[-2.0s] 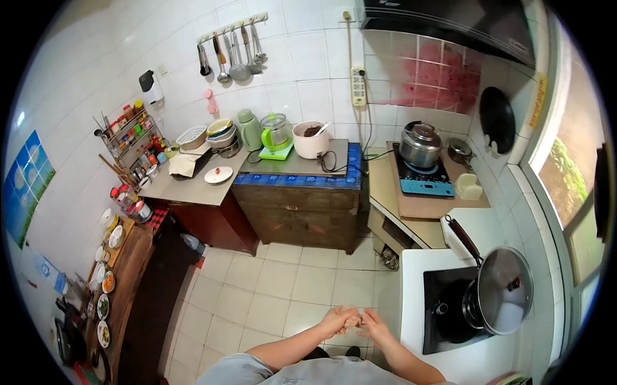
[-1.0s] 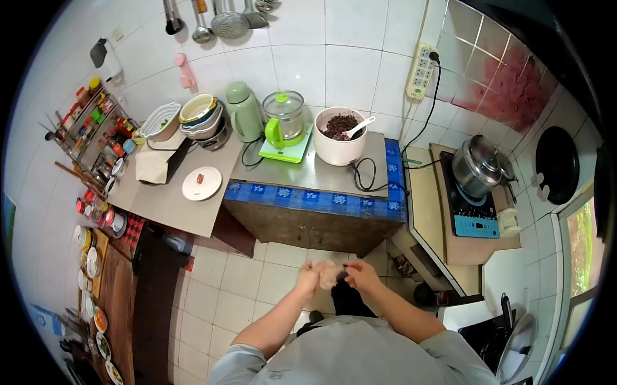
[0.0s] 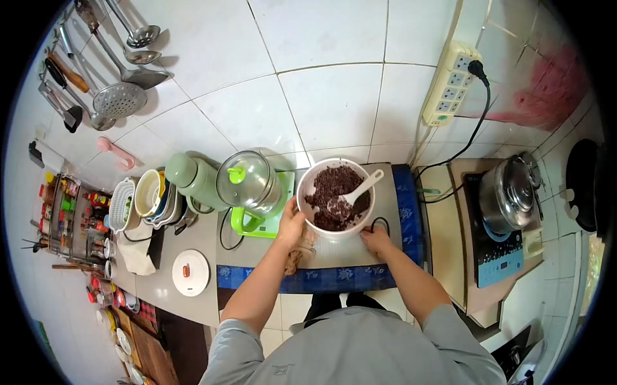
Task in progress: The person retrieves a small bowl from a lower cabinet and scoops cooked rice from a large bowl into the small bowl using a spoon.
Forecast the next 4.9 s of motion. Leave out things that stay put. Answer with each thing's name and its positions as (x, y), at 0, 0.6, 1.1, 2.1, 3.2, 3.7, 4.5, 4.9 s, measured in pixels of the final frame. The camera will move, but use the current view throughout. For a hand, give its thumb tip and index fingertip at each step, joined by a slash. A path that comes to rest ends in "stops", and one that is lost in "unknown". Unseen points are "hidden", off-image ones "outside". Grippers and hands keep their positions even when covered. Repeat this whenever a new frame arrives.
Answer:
large pale pink rice pot: (335, 197) (345, 245) (340, 247) (339, 247) (336, 251) (335, 243) stops
white plastic rice spoon: (355, 193) (361, 228) (350, 226) (347, 228) (343, 233) (340, 226) (345, 223) (342, 217)
black power cord: (380, 225) (392, 228) (391, 224) (390, 222) (390, 222) (391, 205) (360, 169) (363, 187)
left hand: (304, 211)/(298, 195) (328, 190)/(337, 194) (354, 207)/(356, 214) (351, 203)/(353, 216) (348, 207)/(352, 218) (343, 197)/(346, 207) (291, 253)/(287, 246) (290, 241)/(304, 237)
right hand: (361, 233)/(362, 232) (379, 248)/(386, 247) (376, 243)/(378, 244) (373, 240)/(374, 241) (374, 242)/(378, 245) (389, 210)/(392, 208) (363, 187)/(364, 178) (374, 205)/(367, 202)

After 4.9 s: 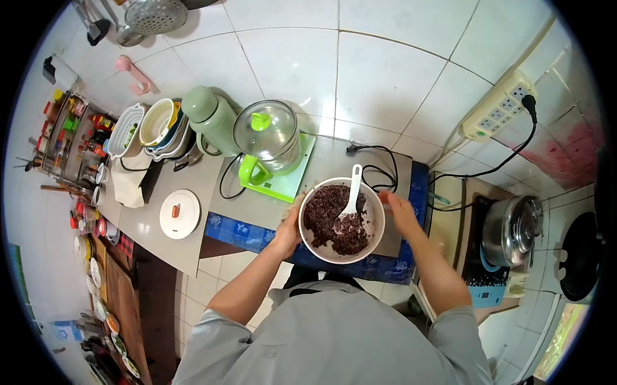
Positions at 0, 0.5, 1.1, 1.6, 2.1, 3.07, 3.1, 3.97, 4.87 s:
large pale pink rice pot: (341, 220) (330, 237) (166, 324) (131, 342) (114, 319) (115, 310) stops
white plastic rice spoon: (352, 198) (342, 204) (166, 300) (125, 331) (108, 311) (106, 302) stops
wooden cabinet door: (214, 248) (214, 248) (214, 248) (214, 248) hidden hidden hidden (221, 254) (254, 314)
left hand: (296, 208)/(309, 208) (275, 232)/(294, 224) (154, 326)/(166, 314) (131, 358)/(137, 349) (115, 336)/(120, 329) (115, 319)/(117, 316) (118, 320)/(120, 317) (129, 293)/(124, 284) (131, 292)/(125, 283)
right hand: (389, 196)/(381, 191) (382, 213)/(363, 212) (168, 305)/(170, 302) (120, 319)/(128, 324) (104, 299)/(111, 303) (106, 295)/(114, 295) (104, 295)/(112, 296) (148, 264)/(149, 244) (182, 352)/(186, 342)

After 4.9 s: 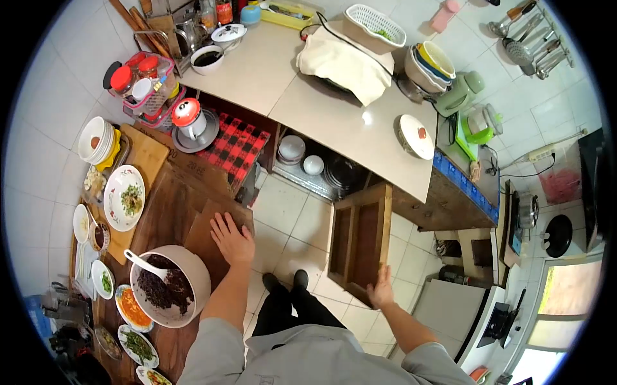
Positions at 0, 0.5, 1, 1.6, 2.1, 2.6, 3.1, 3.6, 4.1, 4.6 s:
small white red-rimmed bowl: (291, 146) (291, 146) (291, 146) (286, 147) (287, 146) (300, 208) (202, 221) (192, 219) (188, 223) (182, 236)
wooden cabinet door: (360, 244) (373, 242) (378, 247) (378, 247) (378, 247) (378, 247) (371, 239) (323, 193) (300, 178) (300, 178)
left hand: (242, 228)/(226, 214) (242, 227)/(227, 212) (283, 227)/(280, 211) (293, 220)/(290, 215) (296, 198)/(290, 196) (296, 231)/(287, 215) (215, 237)/(204, 230) (210, 239)/(209, 237) (196, 308)/(197, 303) (149, 317)/(144, 313)
right hand: (369, 287)/(386, 265) (398, 278)/(412, 257) (362, 239)/(358, 225) (290, 160)/(289, 155) (293, 160)/(297, 162) (359, 219)/(357, 200) (382, 247)/(387, 245) (297, 208)/(299, 213) (200, 203)/(193, 196) (142, 256)/(134, 249)

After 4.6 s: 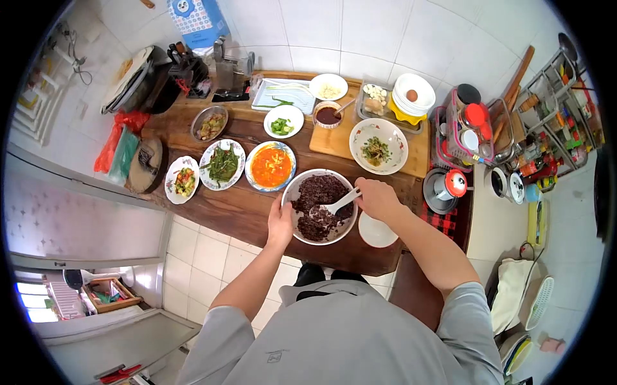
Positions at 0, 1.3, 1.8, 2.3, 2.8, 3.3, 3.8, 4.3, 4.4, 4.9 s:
white plastic rice spoon: (337, 205) (309, 199) (329, 180) (331, 202) (348, 208) (344, 226) (323, 229) (320, 222) (323, 222) (327, 213)
left hand: (288, 205)/(286, 194) (286, 193)/(288, 184) (285, 193)/(288, 184) (285, 192)/(288, 184) (285, 192)/(288, 185) (286, 192)/(289, 186) (285, 192)/(291, 184) (281, 191)/(288, 183) (280, 198)/(284, 187) (288, 208)/(282, 192)
right hand: (359, 203)/(360, 190) (330, 213)/(332, 214) (340, 190)/(333, 181) (334, 208)/(329, 205) (361, 212)/(359, 213) (347, 229)/(350, 231) (323, 236)/(329, 235) (322, 229)/(324, 230) (326, 230)/(328, 231) (333, 227)/(333, 223)

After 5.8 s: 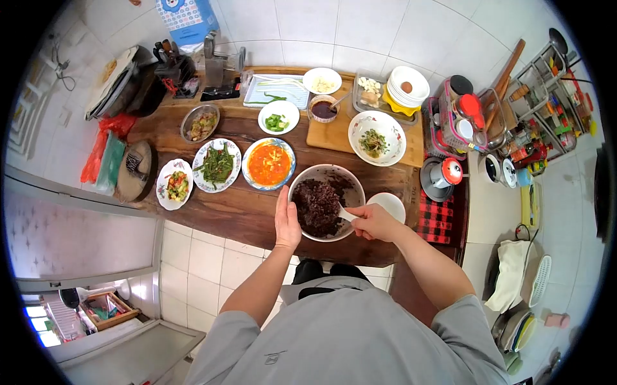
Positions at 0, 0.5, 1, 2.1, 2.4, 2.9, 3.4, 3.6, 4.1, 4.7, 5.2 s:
white plastic rice spoon: (345, 215) (361, 218) (406, 224) (391, 220) (389, 228) (391, 221) (407, 219) (388, 195) (352, 202) (324, 208) (324, 203)
right hand: (353, 223)/(343, 211) (371, 228)/(359, 215) (411, 232)/(406, 217) (402, 235)/(398, 228) (403, 241)/(397, 234) (403, 235)/(398, 229) (415, 227)/(411, 223) (402, 212)/(395, 205) (365, 205)/(363, 206) (326, 213)/(326, 216) (329, 211)/(326, 204)

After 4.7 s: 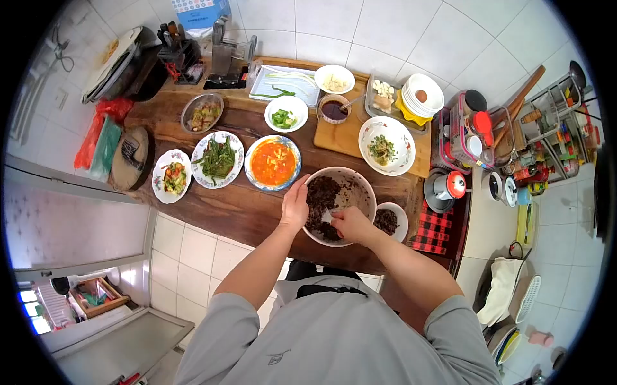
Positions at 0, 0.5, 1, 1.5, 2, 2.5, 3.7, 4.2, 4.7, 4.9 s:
white plastic rice spoon: (330, 217) (331, 212) (354, 219) (370, 224) (414, 233) (403, 226) (402, 238) (406, 237) (364, 207) (351, 207)
left hand: (303, 185)/(307, 177) (300, 188)/(307, 179) (312, 194)/(315, 182) (323, 199)/(321, 181) (324, 199)/(323, 180) (324, 199)/(322, 180) (322, 200)/(320, 179) (321, 199)/(319, 180) (313, 194)/(318, 179) (302, 196)/(313, 180)
right hand: (332, 222)/(332, 224) (336, 221)/(333, 213) (363, 232)/(356, 221) (380, 237)/(371, 224) (419, 244)/(414, 232) (410, 252)/(408, 237) (402, 253)/(403, 242) (408, 251)/(407, 241) (380, 222)/(376, 217) (370, 223)/(370, 222)

